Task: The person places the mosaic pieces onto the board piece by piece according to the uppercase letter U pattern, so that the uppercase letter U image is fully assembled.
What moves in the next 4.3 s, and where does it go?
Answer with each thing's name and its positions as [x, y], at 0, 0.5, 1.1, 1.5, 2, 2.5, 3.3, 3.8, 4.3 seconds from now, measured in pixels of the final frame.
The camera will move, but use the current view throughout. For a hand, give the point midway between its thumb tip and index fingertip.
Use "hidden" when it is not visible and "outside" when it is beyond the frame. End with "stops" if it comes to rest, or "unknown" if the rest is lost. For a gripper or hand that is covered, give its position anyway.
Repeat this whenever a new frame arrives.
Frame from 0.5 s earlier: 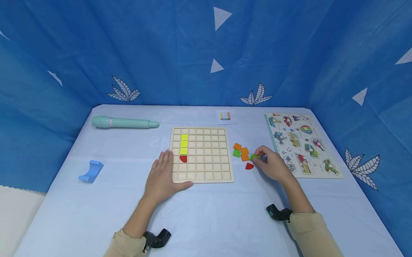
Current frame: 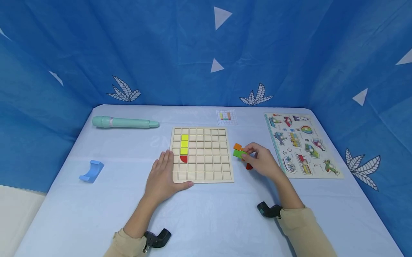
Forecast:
green square tile: [242, 155] [214, 155] [194, 157] [192, 158] stops
right hand: [243, 155] [214, 155] [193, 157] [190, 158] [190, 160] [192, 159] [227, 153] [237, 154] [236, 155]

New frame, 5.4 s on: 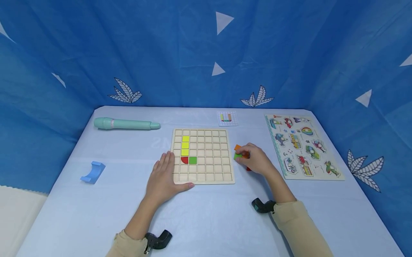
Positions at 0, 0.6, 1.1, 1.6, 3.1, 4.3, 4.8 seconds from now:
green square tile: [238, 156] [238, 157] [237, 156] [223, 155] [201, 160] stops
right hand: [235, 157] [236, 159] [235, 156] [221, 156] [198, 161] [235, 162] [248, 165]

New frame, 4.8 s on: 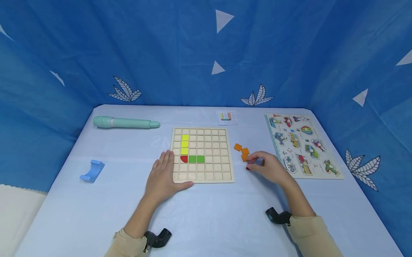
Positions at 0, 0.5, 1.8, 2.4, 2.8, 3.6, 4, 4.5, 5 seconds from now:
red quarter-circle tile: [248, 168] [250, 165] [216, 157] [208, 158] stops
right hand: [247, 164] [249, 168] [214, 159] [205, 159] [204, 159] [214, 152] [231, 149] [236, 148] [236, 147]

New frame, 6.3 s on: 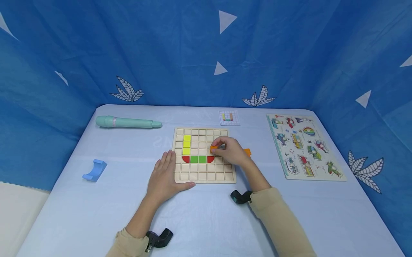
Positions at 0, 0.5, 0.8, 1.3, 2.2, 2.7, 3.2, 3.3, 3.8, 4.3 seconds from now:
orange square tile: [248, 151] [248, 151] [248, 151] hidden hidden [247, 151] [248, 151] [248, 152] [245, 148] [224, 144]
right hand: [211, 149] [207, 151] [207, 151] [216, 147] [243, 148] [245, 151] [247, 152] [247, 152] [243, 148] [222, 144]

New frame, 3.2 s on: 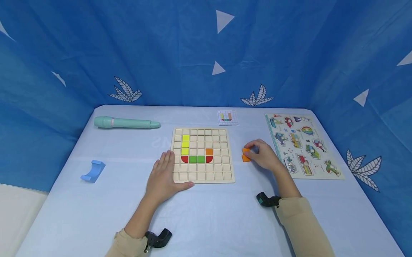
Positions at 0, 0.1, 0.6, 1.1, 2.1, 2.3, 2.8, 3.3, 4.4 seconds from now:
orange square tile: [246, 151] [246, 151] [243, 147] [222, 143] [209, 145] stops
right hand: [245, 151] [246, 151] [241, 148] [220, 143] [206, 144] [208, 144] [218, 146] [237, 149] [244, 157]

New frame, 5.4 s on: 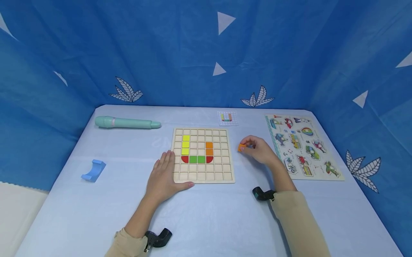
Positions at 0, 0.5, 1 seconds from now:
orange square tile: [241, 147] [227, 140] hidden
right hand: [240, 147] [226, 140] unknown

